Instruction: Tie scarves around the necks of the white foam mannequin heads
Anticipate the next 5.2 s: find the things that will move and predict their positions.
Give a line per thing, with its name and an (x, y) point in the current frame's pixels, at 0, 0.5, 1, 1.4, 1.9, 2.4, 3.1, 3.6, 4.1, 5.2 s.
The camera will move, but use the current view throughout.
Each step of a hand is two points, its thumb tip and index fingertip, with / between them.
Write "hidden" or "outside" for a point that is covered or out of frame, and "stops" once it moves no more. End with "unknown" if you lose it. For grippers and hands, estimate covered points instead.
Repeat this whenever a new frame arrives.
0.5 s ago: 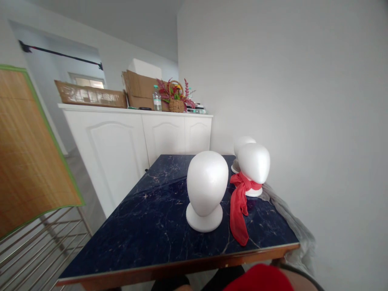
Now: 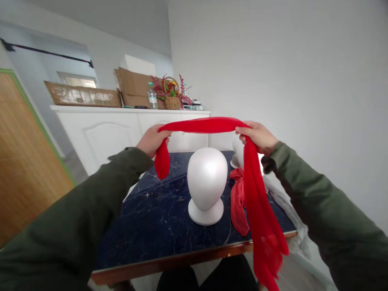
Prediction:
bright red scarf: (217, 124) (231, 200) (231, 203) (223, 220) (224, 212) (222, 211) (215, 216) (219, 215) (210, 230) (217, 239)
left hand: (172, 135)/(174, 138) (184, 191)/(179, 192) (180, 210)/(183, 217) (207, 222)/(210, 215) (216, 226)/(213, 209) (212, 223)/(211, 209) (196, 212)/(199, 209) (191, 214)/(197, 211) (204, 223)/(206, 221) (205, 219)/(206, 218)

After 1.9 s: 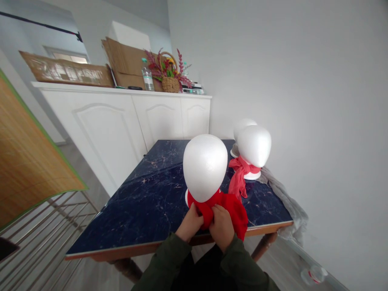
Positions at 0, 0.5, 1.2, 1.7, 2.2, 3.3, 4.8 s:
bright red scarf: (219, 202) (218, 201) (210, 205) (214, 205) (205, 219) (211, 228) (210, 214)
left hand: (211, 216)/(209, 199) (207, 212)/(206, 198) (191, 201)/(195, 198) (186, 202)/(192, 200) (199, 213)/(201, 211) (200, 208)/(201, 207) (194, 230)/(191, 217)
right hand: (214, 218)/(207, 214) (203, 217)/(205, 211) (219, 207)/(217, 200) (230, 199)/(224, 198) (213, 237)/(208, 213) (297, 287)/(256, 251) (217, 198)/(220, 192)

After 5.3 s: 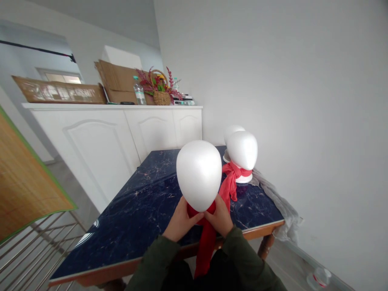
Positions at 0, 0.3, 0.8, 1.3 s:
bright red scarf: (207, 230) (236, 225) (278, 216) (271, 214)
white foam mannequin head: (199, 178) (226, 176) (267, 173) (266, 175)

